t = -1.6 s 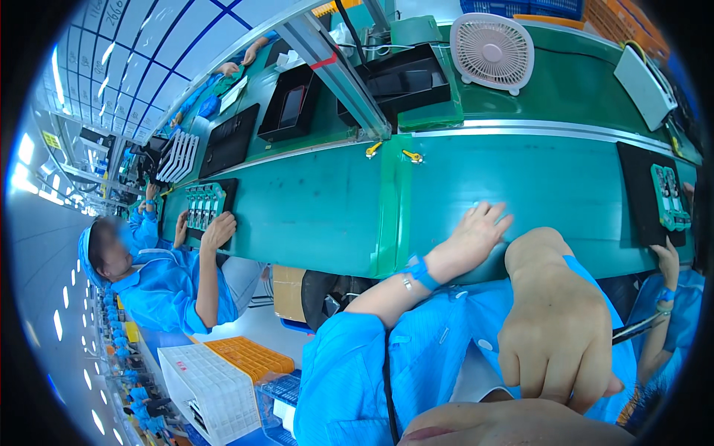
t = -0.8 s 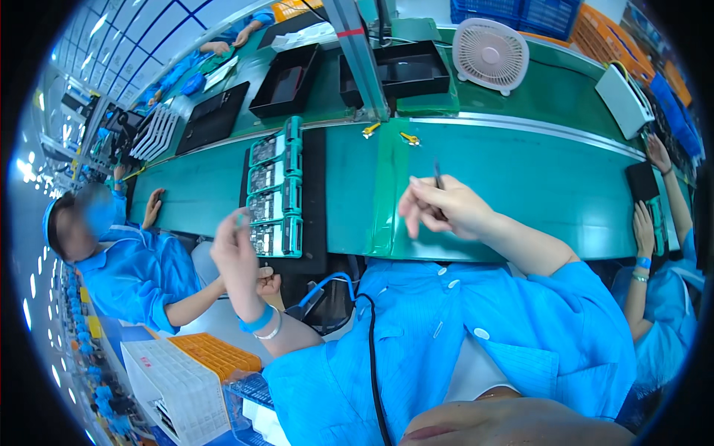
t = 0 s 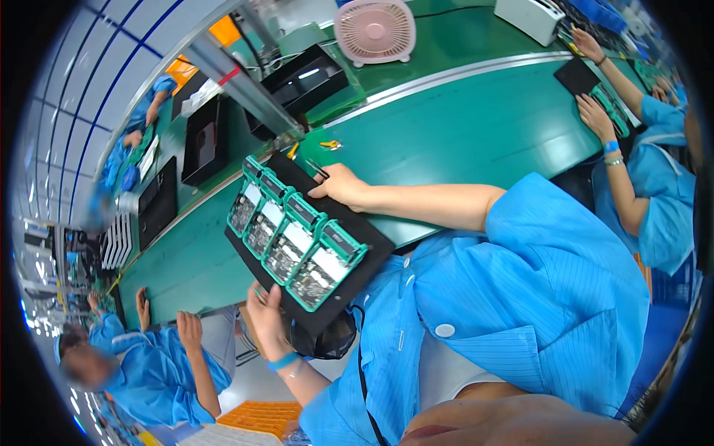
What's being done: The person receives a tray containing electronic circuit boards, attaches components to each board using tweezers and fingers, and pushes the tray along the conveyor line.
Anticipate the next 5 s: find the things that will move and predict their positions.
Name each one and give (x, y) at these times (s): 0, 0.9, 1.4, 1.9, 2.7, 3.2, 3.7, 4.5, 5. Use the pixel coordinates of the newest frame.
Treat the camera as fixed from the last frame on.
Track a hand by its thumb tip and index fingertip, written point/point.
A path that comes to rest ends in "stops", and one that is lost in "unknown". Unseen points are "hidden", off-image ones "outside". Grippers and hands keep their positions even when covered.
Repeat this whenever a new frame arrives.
black tray of green-framed circuit boards: (299, 236) (414, 159) (411, 158) (410, 166) stops
metal tweezers: (319, 171) (439, 83) (425, 87) (371, 93) (364, 102) (363, 102) (364, 103) (375, 129) (376, 132)
small green pick tool: (260, 295) (328, 128) (344, 119) (349, 114) hidden hidden hidden hidden hidden
left hand: (276, 289)/(261, 280) (333, 135)/(325, 126) (345, 121)/(342, 112) (347, 118)/(347, 113) (345, 121)/(347, 118) (346, 120)/(347, 117) (348, 121)/(349, 119) (357, 143)/(357, 141) (357, 145)/(359, 143)
right hand: (309, 196)/(318, 191) (429, 92)/(428, 93) (424, 84)/(420, 92) (379, 92)/(381, 87) (371, 108)/(375, 96) (370, 106)/(373, 95) (372, 107)/(375, 96) (383, 128)/(392, 115) (385, 133)/(391, 120)

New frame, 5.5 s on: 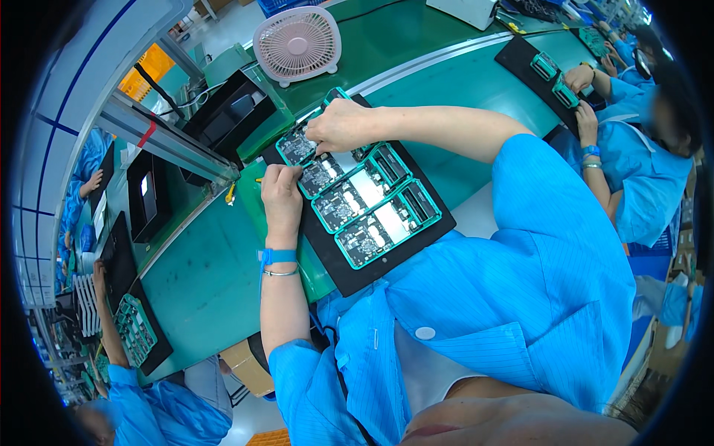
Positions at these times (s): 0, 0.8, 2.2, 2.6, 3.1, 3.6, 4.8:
metal tweezers: (312, 155) (313, 155) (311, 155) (328, 184) (330, 188) stops
left hand: (296, 173)/(298, 170) (296, 173)/(300, 170) (296, 174)/(298, 172) (306, 199)/(308, 195) (314, 206)/(318, 201) unknown
right hand: (322, 153)/(324, 138) (323, 153)/(326, 139) (321, 154)/(328, 140) (337, 175)/(344, 161) (342, 182)/(346, 167) stops

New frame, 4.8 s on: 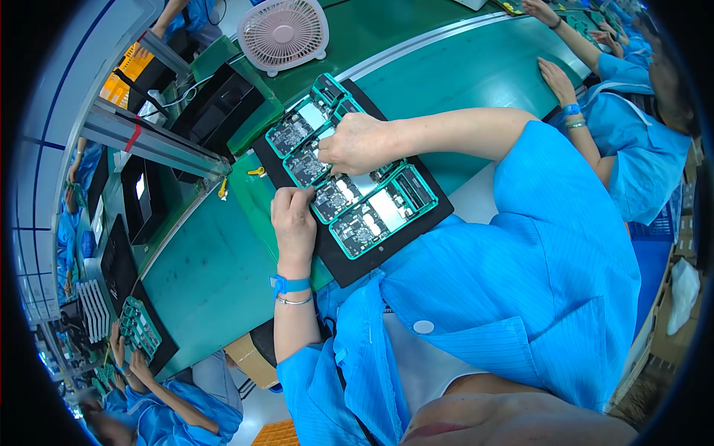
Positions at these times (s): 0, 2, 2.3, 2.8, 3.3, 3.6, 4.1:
black tray of green-framed circuit boards: (346, 174) (346, 174) (346, 174) (346, 174) (346, 174) (346, 174) (413, 123)
metal tweezers: (325, 177) (348, 209) (348, 211) (348, 210) (348, 209) (373, 126) (474, 61)
small green pick tool: hidden hidden hidden hidden (343, 226) (278, 224) (354, 178)
left hand: (304, 198)/(311, 193) (329, 236)/(336, 226) (330, 238)/(337, 226) (330, 238)/(338, 226) (331, 235)/(337, 228) (287, 233)/(277, 214) (351, 182)/(349, 160)
right hand: (336, 174)/(336, 158) (363, 206)/(366, 192) (365, 201)/(369, 193) (366, 201)/(370, 194) (364, 201)/(368, 193) (378, 135)/(394, 126) (466, 73)/(468, 75)

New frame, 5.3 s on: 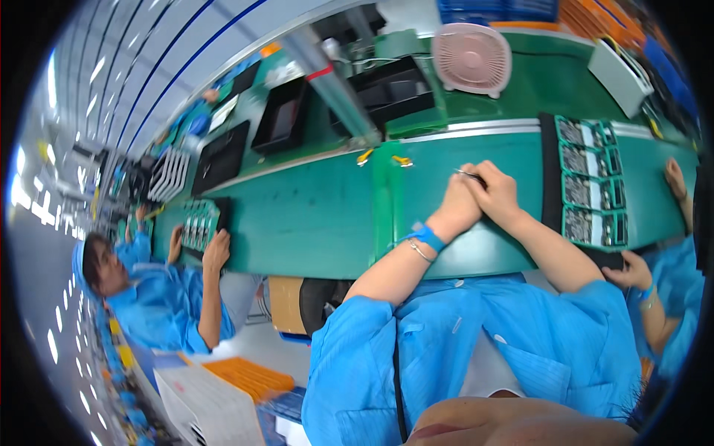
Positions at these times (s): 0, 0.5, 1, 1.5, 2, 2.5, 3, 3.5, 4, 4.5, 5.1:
black tray of green-framed circuit boards: (204, 226) (204, 226) (307, 220) (348, 233) (439, 200) (474, 196) stops
metal tweezers: (469, 175) (472, 185) (387, 198) (381, 174) (496, 159) (517, 129) (499, 126) (458, 124) (443, 125) stops
small green pick tool: hidden (439, 254) (261, 234) (291, 260) (365, 224) (406, 144) (423, 139) (428, 132) hidden hidden hidden
left hand: (487, 191)/(487, 181) (436, 259)/(439, 238) (260, 238)/(257, 238) (305, 257)/(295, 249) (386, 224)/(373, 207) (412, 154)/(404, 142) (429, 137)/(425, 131) (423, 137)/(426, 129) (424, 138)/(426, 134) stops
right hand: (466, 179)/(469, 174) (466, 193)/(471, 196) (376, 211)/(372, 216) (366, 190)/(377, 190) (477, 168)/(483, 171) (504, 134)/(507, 130) (492, 121)/(486, 137) (469, 122)/(473, 120) (451, 126)/(456, 122) (450, 133)/(455, 126) (449, 132)/(452, 123)

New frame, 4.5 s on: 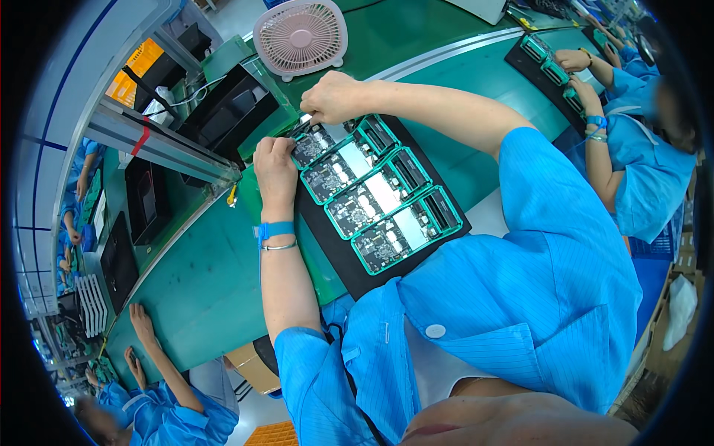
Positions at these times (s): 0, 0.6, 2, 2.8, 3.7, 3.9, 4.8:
metal tweezers: (303, 120) (302, 121) (318, 155) (318, 159) (321, 158) (322, 160) (344, 189)
left hand: (289, 146)/(291, 143) (289, 145)/(290, 143) (299, 171)/(300, 168) (300, 177)/(305, 174) (300, 175)/(305, 175) (303, 181)/(308, 179) (323, 211)/(331, 204)
right hand: (316, 123)/(319, 112) (314, 123)/(313, 111) (332, 149)/(338, 137) (332, 153)/(334, 141) (334, 154)/(335, 143) (332, 155)/(334, 142) (359, 185)/(360, 171)

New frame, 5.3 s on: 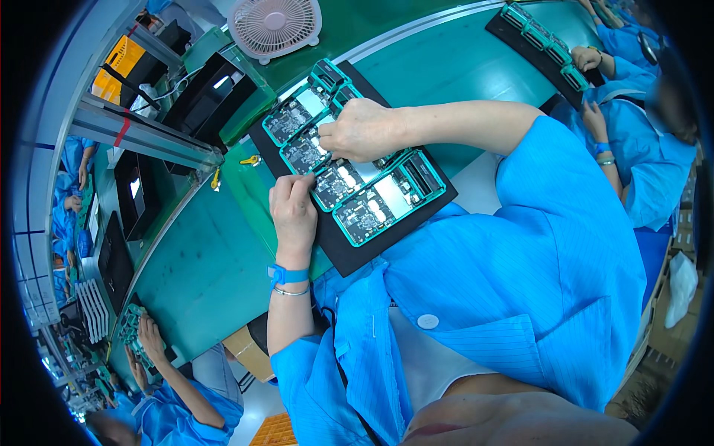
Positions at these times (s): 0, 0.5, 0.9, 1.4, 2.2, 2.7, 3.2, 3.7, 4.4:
black tray of green-framed circuit boards: (349, 161) (349, 161) (348, 158) (347, 158) (347, 158) (347, 158) (347, 158) (347, 158) (389, 130)
metal tweezers: (325, 164) (325, 164) (332, 167) (353, 195) (352, 197) (352, 197) (353, 198) (364, 162) (424, 81)
small green pick tool: hidden hidden hidden hidden hidden hidden hidden (327, 210) (339, 191)
left hand: (304, 187)/(311, 179) (307, 186)/(315, 178) (312, 201)/(320, 193) (332, 220)/(340, 209) (333, 225)/(341, 211) (333, 225)/(340, 211) (332, 225)/(344, 211) (316, 220)/(321, 209) (337, 194)/(334, 172)
right hand: (339, 157)/(337, 144) (340, 159)/(338, 146) (345, 165)/(347, 151) (368, 189)/(374, 175) (371, 186)/(377, 179) (369, 187)/(375, 178) (374, 187)/(378, 181) (373, 162)/(382, 145) (420, 88)/(424, 88)

